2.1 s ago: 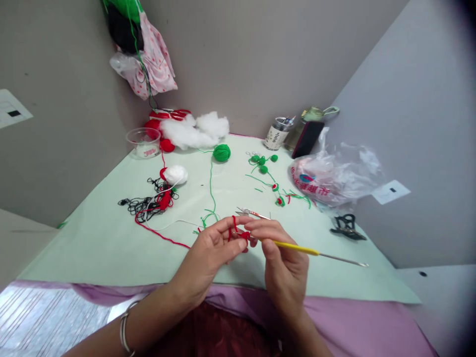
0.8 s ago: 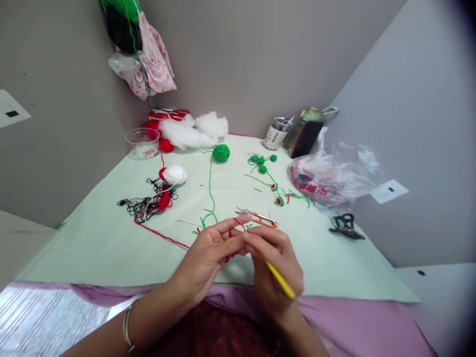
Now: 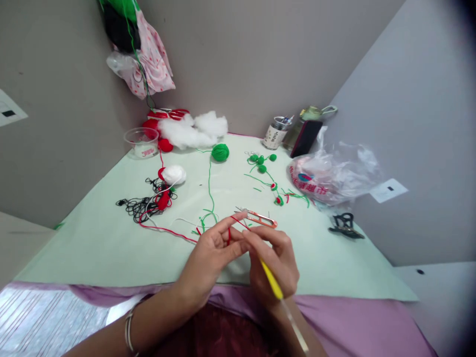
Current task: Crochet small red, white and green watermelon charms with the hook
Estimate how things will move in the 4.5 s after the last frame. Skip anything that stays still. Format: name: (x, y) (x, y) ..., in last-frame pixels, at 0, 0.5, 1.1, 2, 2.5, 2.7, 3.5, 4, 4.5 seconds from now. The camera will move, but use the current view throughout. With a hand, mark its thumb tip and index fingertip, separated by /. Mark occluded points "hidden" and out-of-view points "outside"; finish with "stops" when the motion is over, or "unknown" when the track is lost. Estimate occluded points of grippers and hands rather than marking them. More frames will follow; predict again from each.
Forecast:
yellow-handled crochet hook: (271, 281) (294, 244) (297, 236) (296, 244) (311, 246) (294, 242) (291, 265) (298, 265) (300, 243)
left hand: (254, 236)/(250, 213) (251, 235)/(243, 204) (249, 231)/(249, 212) (249, 234)/(248, 215) (247, 229)/(247, 215) (252, 233)/(252, 219) (254, 232)/(253, 215) (246, 228)/(245, 216) (249, 230)/(250, 215)
right hand: (253, 239)/(245, 234) (261, 232)/(251, 233) (270, 233)/(257, 234) (267, 234)/(254, 236) (271, 235)/(259, 233) (265, 232)/(254, 232) (256, 236)/(249, 230) (260, 245)/(248, 240) (271, 235)/(257, 236)

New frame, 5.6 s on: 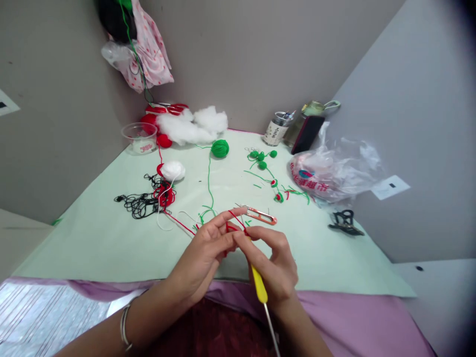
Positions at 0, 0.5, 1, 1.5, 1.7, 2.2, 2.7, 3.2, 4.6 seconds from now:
yellow-handled crochet hook: (260, 285) (298, 244) (285, 272) (302, 236) (297, 240) (303, 230) (287, 259) (289, 252) (273, 270)
left hand: (248, 228)/(247, 210) (250, 230)/(253, 217) (253, 230)/(250, 207) (250, 230)/(252, 214) (252, 230)/(255, 217) (247, 227)/(249, 213) (257, 233)/(253, 211) (259, 228)/(255, 210) (254, 231)/(248, 207)
right hand: (250, 246)/(235, 238) (263, 233)/(251, 232) (251, 242)/(241, 235) (274, 228)/(264, 230) (263, 230)/(253, 229) (280, 225)/(269, 226) (254, 234)/(246, 228) (257, 233)/(249, 228) (252, 237)/(246, 230)

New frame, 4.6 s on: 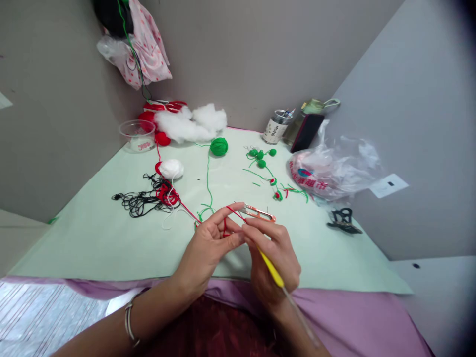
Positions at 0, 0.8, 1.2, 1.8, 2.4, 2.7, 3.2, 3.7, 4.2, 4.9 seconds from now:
yellow-handled crochet hook: (271, 269) (279, 269) (295, 239) (295, 232) (295, 238) (305, 240) (300, 240) (300, 238) (304, 243) (311, 248)
small red crochet piece with working yarn: (244, 230) (243, 230) (249, 232) (242, 229) (246, 231) (242, 229) (250, 232) (252, 235) (246, 240) (245, 235)
left hand: (253, 229)/(247, 205) (246, 226)/(247, 209) (252, 230)/(253, 214) (247, 226)/(247, 213) (251, 228)/(249, 207) (248, 226)/(243, 207) (253, 230)/(243, 202) (254, 232)/(250, 204) (246, 230)/(245, 205) (249, 229)/(251, 210)
right hand: (251, 235)/(245, 228) (254, 240)/(243, 232) (261, 229)/(251, 229) (271, 227)/(260, 227) (264, 229)/(254, 229) (273, 231)/(260, 229) (270, 232)/(257, 230) (269, 230)/(260, 231) (272, 238)/(259, 237) (278, 238)/(264, 236)

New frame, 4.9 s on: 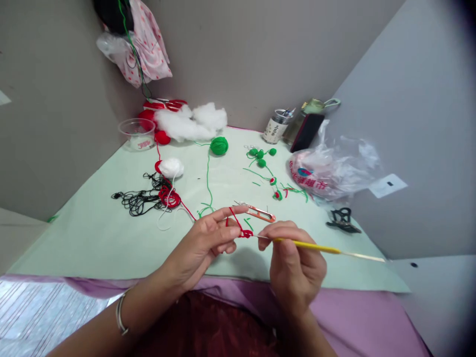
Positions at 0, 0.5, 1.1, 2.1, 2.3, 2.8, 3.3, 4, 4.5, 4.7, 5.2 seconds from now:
yellow-handled crochet hook: (312, 247) (269, 275) (300, 232) (294, 230) (284, 245) (280, 234) (275, 239) (276, 229) (269, 237) (266, 244) (264, 244)
small red crochet piece with working yarn: (246, 234) (243, 228) (246, 232) (241, 233) (247, 233) (240, 235) (231, 227) (235, 214) (230, 211) (230, 213) (234, 213)
left hand: (250, 228)/(252, 209) (253, 229)/(252, 211) (250, 230)/(252, 215) (248, 229)/(248, 215) (254, 233)/(252, 209) (243, 227)/(245, 207) (222, 216)/(226, 196) (226, 200)/(225, 185) (230, 207)/(222, 182) (229, 207)/(223, 187) (235, 209)/(226, 186)
right hand: (279, 237)/(265, 235) (250, 240)/(242, 231) (277, 227)/(264, 228) (274, 227)/(261, 230) (253, 233)/(246, 231) (241, 227)/(242, 227) (231, 231)/(238, 233) (238, 209)/(245, 212) (231, 209)/(237, 215) (232, 212)/(234, 216) (236, 214)/(235, 215)

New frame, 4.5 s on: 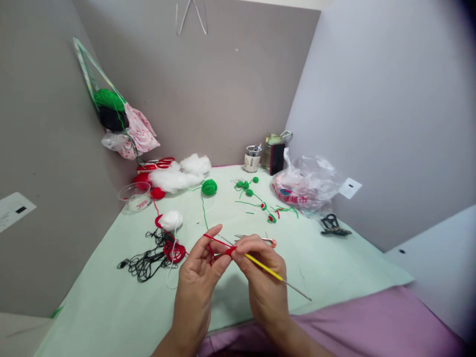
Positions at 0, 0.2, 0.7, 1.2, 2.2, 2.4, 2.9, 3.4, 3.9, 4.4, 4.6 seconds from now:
yellow-handled crochet hook: (264, 267) (264, 273) (264, 274) (273, 250) (283, 274) (257, 304) (279, 267) (281, 281) (282, 255) (286, 253) (275, 293)
small red crochet piece with working yarn: (231, 252) (231, 254) (234, 253) (232, 260) (238, 264) (242, 262) (243, 261) (240, 265) (243, 264) stops
left hand: (230, 249)/(219, 227) (229, 249)/(221, 231) (234, 249)/(223, 229) (234, 251)/(224, 230) (238, 261)/(231, 240) (241, 256)/(235, 239) (245, 259)/(243, 247) (240, 255)/(238, 240) (244, 259)/(235, 237) (242, 257)/(237, 238) (247, 262)/(234, 235)
right hand: (230, 251)/(236, 254) (233, 253)/(234, 257) (236, 253)/(235, 255) (247, 248)/(237, 252) (252, 269)/(237, 264) (245, 274)/(231, 268) (250, 255)/(242, 257) (251, 266)/(241, 260) (256, 256)/(247, 258) (261, 253)/(252, 258) (250, 265)/(240, 258)

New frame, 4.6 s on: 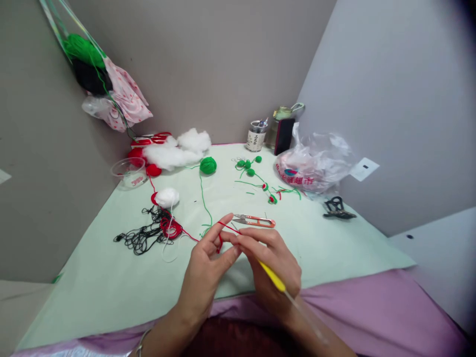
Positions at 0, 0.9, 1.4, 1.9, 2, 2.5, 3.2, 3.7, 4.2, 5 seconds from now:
yellow-handled crochet hook: (271, 275) (264, 296) (285, 243) (291, 251) (291, 253) (272, 271) (280, 246) (285, 232) (273, 274) (288, 271)
left hand: (243, 242)/(231, 214) (242, 242)/(233, 217) (243, 241)/(240, 224) (228, 228)/(224, 218) (228, 227)/(226, 218) (244, 241)/(237, 217) (243, 240)/(235, 218) (234, 235)/(236, 221) (246, 241)/(235, 213) (242, 239)/(243, 222)
right hand: (246, 244)/(235, 238) (247, 261)/(231, 252) (255, 236)/(243, 238) (259, 241)/(248, 243) (258, 242)/(247, 244) (246, 248)/(234, 243) (249, 239)/(238, 237) (262, 230)/(252, 234) (248, 246)/(239, 237) (258, 251)/(242, 244)

